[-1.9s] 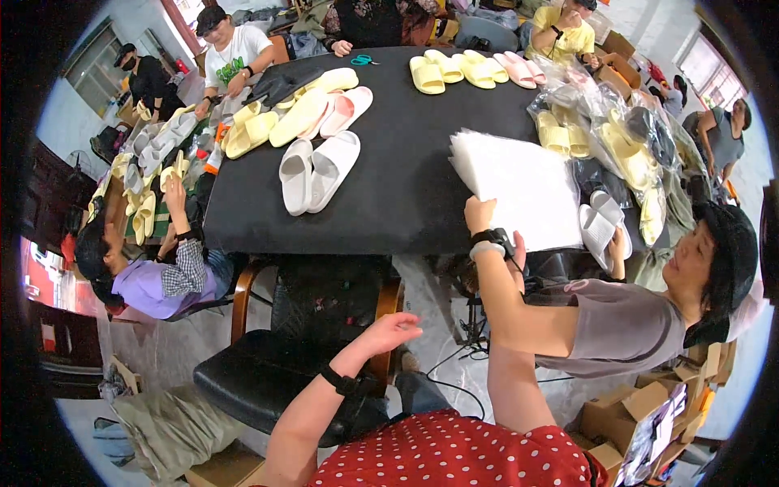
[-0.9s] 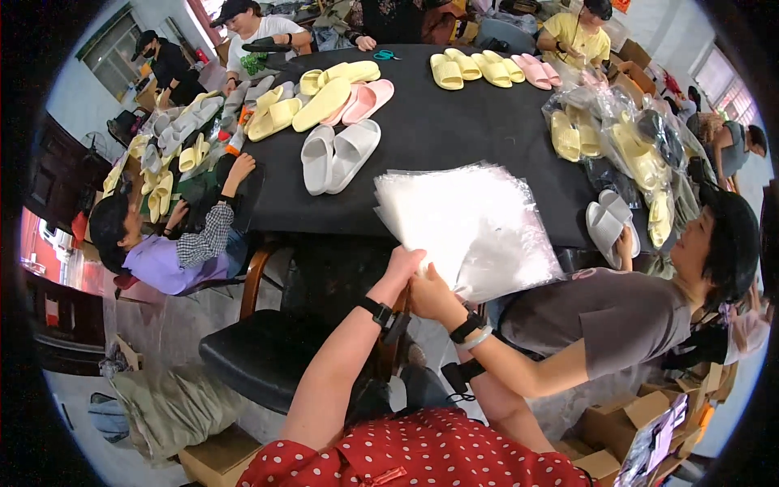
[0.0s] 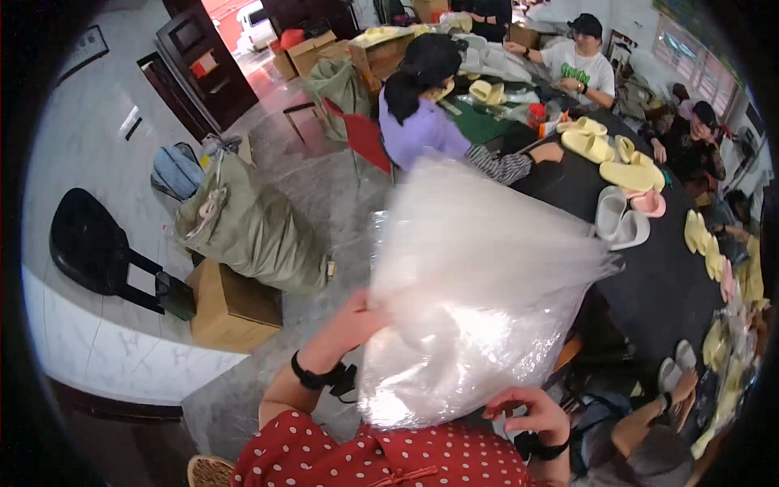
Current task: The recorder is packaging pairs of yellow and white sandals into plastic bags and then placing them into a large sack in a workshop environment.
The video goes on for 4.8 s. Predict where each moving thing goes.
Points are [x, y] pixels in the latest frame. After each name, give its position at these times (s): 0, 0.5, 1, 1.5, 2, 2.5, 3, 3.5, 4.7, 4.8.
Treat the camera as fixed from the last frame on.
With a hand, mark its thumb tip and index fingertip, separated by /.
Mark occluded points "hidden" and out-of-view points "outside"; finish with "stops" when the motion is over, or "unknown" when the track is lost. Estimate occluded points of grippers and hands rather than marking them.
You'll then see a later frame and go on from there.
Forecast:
stack of clear plastic bags: [475, 292] [239, 260] [264, 211] [253, 139] [260, 97] [283, 75] [308, 70] [323, 58] [326, 54] [329, 54]
left hand: [390, 316]/[404, 295] [198, 285]/[200, 275] [232, 222]/[238, 221] [231, 145]/[234, 148] [243, 107]/[247, 107] [271, 78]/[278, 77] [301, 57]/[308, 58] [305, 42]/[312, 44] [318, 26]/[323, 28] [320, 25]/[325, 28]
right hand: [505, 423]/[493, 401] [332, 339]/[330, 322] [317, 202]/[319, 196] [305, 132]/[309, 132] [292, 94]/[296, 93] [298, 74]/[306, 72] [297, 70]/[315, 58] [319, 58]/[334, 40] [325, 44]/[334, 40] [327, 45]/[335, 43]

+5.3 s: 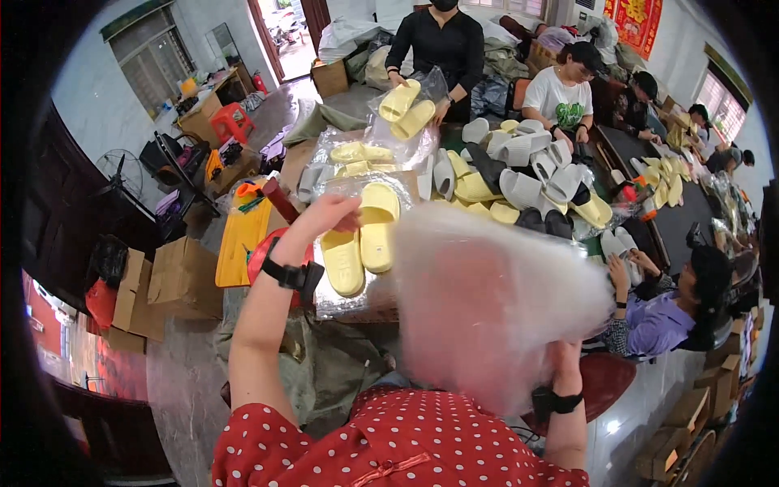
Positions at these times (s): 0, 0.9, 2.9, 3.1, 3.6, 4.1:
stack of clear plastic bags: [493, 304] [592, 300] [393, 220] [404, 214] [405, 192] [405, 192]
pair of yellow sandals: [360, 240] [366, 224] [327, 195] [358, 193] [375, 218] [371, 224]
left hand: [361, 213]/[354, 218] [368, 223]/[356, 231] [311, 206]/[309, 204] [345, 207]/[340, 212] [337, 248]/[325, 230] [322, 258]/[311, 246]
right hand: [550, 332]/[557, 314] [628, 344]/[631, 336] [420, 199]/[425, 197] [436, 202]/[452, 198] [399, 252]/[406, 222] [392, 271]/[389, 259]

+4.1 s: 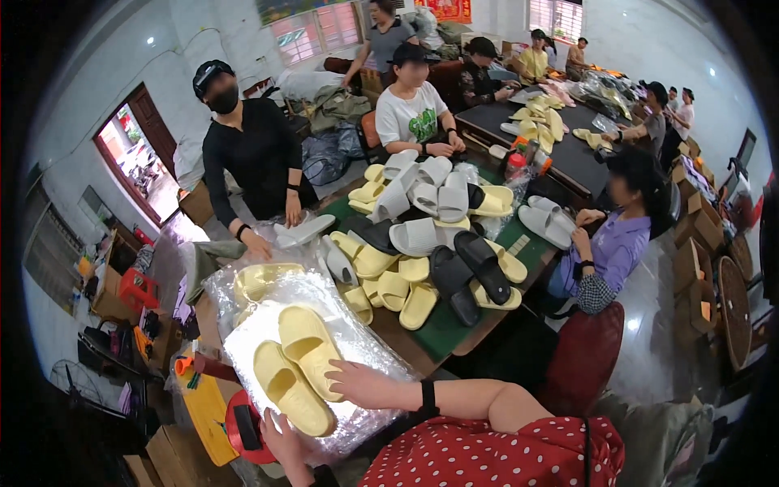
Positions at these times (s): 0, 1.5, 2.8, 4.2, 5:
stack of clear plastic bags: [314, 365] [314, 365] [254, 410] [252, 421] [252, 426]
pair of yellow sandals: [301, 368] [305, 369] [364, 330] [419, 402] [377, 430]
left hand: [282, 417]/[266, 409] [305, 416]/[283, 397] [322, 410]/[291, 397] [341, 406]/[329, 387] [320, 407]/[324, 388]
right hand: [346, 398]/[336, 389] [358, 394]/[349, 387] [394, 324]/[399, 320] [452, 399]/[448, 386] [420, 431]/[408, 416]

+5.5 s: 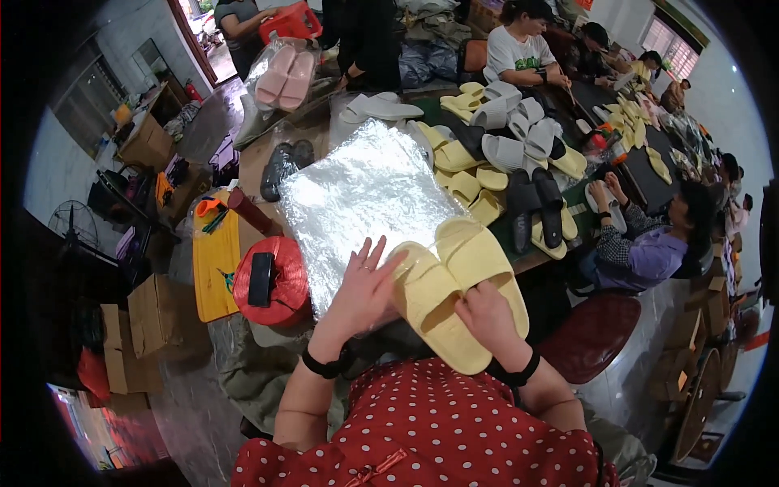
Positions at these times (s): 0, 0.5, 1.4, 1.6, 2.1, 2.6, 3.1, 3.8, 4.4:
pair of yellow sandals: [460, 292] [411, 228] [370, 222] [370, 222] [370, 222] [370, 207] [359, 215] stops
single clear plastic bag: [368, 215] [402, 220] [375, 228] [378, 227] [376, 231] [374, 206] [367, 224] stops
left hand: [390, 279]/[403, 254] [421, 316]/[450, 292] [327, 289]/[332, 298] [338, 297]/[337, 300] [328, 312]/[332, 311] [313, 279]/[314, 269] [327, 299]/[323, 282] [358, 289]/[346, 258] [267, 297]/[239, 294]
right hand: [458, 303]/[465, 297] [418, 250]/[406, 244] [489, 278]/[482, 278] [454, 243]/[459, 233] [452, 275]/[452, 275] [468, 210]/[464, 206] [473, 230]/[467, 211] [385, 269]/[393, 232] [411, 258]/[409, 225]

